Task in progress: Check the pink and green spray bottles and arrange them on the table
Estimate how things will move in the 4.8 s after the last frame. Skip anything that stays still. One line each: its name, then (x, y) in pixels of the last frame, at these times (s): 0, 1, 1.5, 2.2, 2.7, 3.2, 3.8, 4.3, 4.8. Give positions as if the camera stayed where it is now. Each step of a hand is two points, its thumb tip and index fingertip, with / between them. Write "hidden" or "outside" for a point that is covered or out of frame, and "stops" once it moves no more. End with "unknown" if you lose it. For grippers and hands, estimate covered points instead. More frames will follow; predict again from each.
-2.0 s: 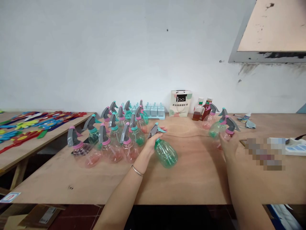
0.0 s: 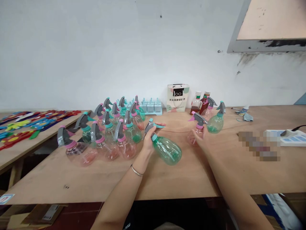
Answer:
green spray bottle: (165, 146) (155, 118) (151, 110) stops
pink spray bottle: (196, 131) (196, 132) (193, 133) (175, 135) (166, 140) (163, 144) (165, 148) (167, 147) (165, 144)
green spray bottle: (217, 121) (217, 121) (217, 121) (217, 121) (216, 119) (190, 132) stops
left hand: (156, 125)/(159, 126) (160, 118)/(152, 113) (157, 112)/(147, 108) (179, 126)/(172, 116) (172, 132)/(171, 125) (166, 127)/(164, 130) (167, 129)/(166, 132) (169, 129)/(167, 131) (165, 126)/(164, 128)
right hand: (192, 130)/(197, 126) (192, 130)/(197, 126) (189, 131)/(192, 127) (180, 139)/(178, 132) (208, 120)/(223, 118) (185, 137)/(194, 127) stops

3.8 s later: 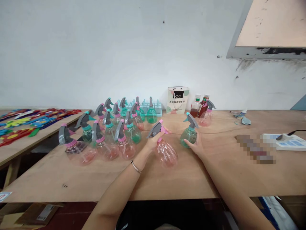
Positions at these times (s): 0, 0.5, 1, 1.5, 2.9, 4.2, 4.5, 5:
pink spray bottle: (165, 148) (167, 147) (166, 144) (154, 136) (150, 118) stops
green spray bottle: (189, 134) (189, 134) (189, 134) (190, 134) (173, 140) (161, 141) stops
pink spray bottle: (206, 116) (206, 116) (206, 116) (206, 116) (206, 116) hidden (183, 138) (183, 137)
left hand: (167, 130)/(166, 133) (169, 131)/(167, 132) (166, 127)/(164, 129) (160, 126)/(156, 120) (186, 135)/(166, 114) (164, 128)/(164, 122) (166, 121)/(166, 123) (163, 121)/(163, 125)
right hand: (184, 140)/(192, 129) (184, 139)/(192, 129) (184, 139)/(192, 129) (184, 140)/(192, 129) (171, 151)/(175, 135) unknown

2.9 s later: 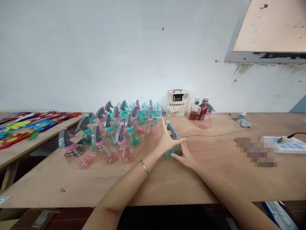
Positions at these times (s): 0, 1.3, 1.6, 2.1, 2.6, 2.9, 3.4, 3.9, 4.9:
green spray bottle: (173, 143) (161, 144) (162, 141) (161, 142) (161, 149) (161, 149) (156, 144) (150, 141) (153, 136)
pink spray bottle: (206, 119) hidden (183, 141) (183, 140) (183, 141) (183, 140) (183, 140) (182, 141) (182, 143)
left hand: (185, 138)/(166, 117) (163, 131)/(164, 125) (165, 124)/(165, 126) (163, 124)/(162, 128) (164, 127)/(165, 129) (165, 127)/(164, 134) (163, 129)/(162, 131) (154, 131)/(147, 124) (155, 135)/(147, 128)

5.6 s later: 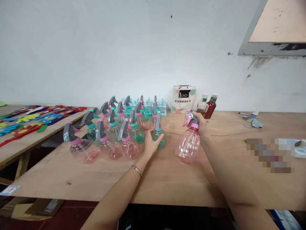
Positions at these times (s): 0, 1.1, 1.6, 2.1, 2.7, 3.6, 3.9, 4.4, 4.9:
pink spray bottle: (155, 119) (155, 119) (155, 119) (155, 119) (155, 119) (156, 119) (163, 133) (160, 135) (158, 133)
green spray bottle: (158, 135) (159, 136) (159, 136) (159, 135) (164, 135) (180, 138) (183, 141) stops
pink spray bottle: (189, 141) (190, 142) (208, 128) (215, 121) (215, 116) stops
left hand: (162, 135)/(154, 130) (163, 136)/(155, 130) (163, 136)/(155, 131) (163, 136)/(155, 130) (167, 140)/(159, 132) (162, 122)/(153, 115) (169, 139)/(160, 131) (167, 141)/(158, 132) (165, 139)/(156, 130)
right hand: (192, 111)/(188, 116) (190, 111)/(186, 118) (204, 113)/(205, 114) (210, 121)/(220, 120) (197, 119)/(210, 110) (184, 122)/(181, 113) (187, 117)/(182, 115) (188, 112)/(185, 117) (184, 114)/(182, 118)

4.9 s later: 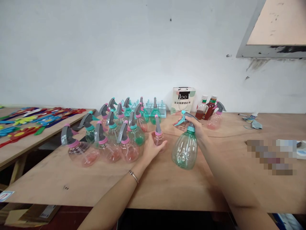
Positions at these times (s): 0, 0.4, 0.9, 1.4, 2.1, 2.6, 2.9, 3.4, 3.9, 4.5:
green spray bottle: (155, 112) (155, 112) (155, 112) (155, 112) (155, 112) (155, 112) (155, 112) (155, 112) (155, 110) (163, 139)
pink spray bottle: (158, 135) (158, 134) (158, 135) (158, 135) (158, 135) (159, 136) (166, 139) (180, 151) (180, 153) hidden
green spray bottle: (185, 145) (183, 143) (181, 141) (194, 134) (227, 131) (226, 128) stops
left hand: (165, 141)/(156, 132) (166, 141)/(156, 132) (166, 141)/(156, 132) (165, 141)/(156, 132) (166, 142)/(156, 132) (165, 143)/(156, 132) (170, 147)/(163, 136) (167, 136)/(164, 132) (163, 109)/(155, 105) (167, 135)/(163, 132)
right hand: (185, 116)/(182, 119) (188, 114)/(184, 116) (187, 114)/(182, 116) (188, 116)/(188, 116) (228, 121)/(230, 121) (229, 122)/(247, 124) (186, 136)/(190, 125) (174, 134)/(169, 128) (175, 145)/(168, 131) unknown

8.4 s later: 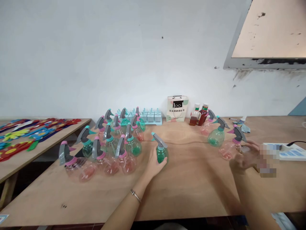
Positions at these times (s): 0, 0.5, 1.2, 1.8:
pink spray bottle: (126, 158) (126, 158) (149, 154) (151, 150)
green spray bottle: (161, 151) (173, 160) (176, 149) (172, 146)
left hand: (165, 158)/(160, 145) (169, 166)/(163, 151) (153, 158)/(143, 149) (156, 156)/(148, 146)
right hand: (227, 143)/(231, 138) (167, 151)/(164, 144) (178, 124)/(177, 127) (174, 124)/(172, 124)

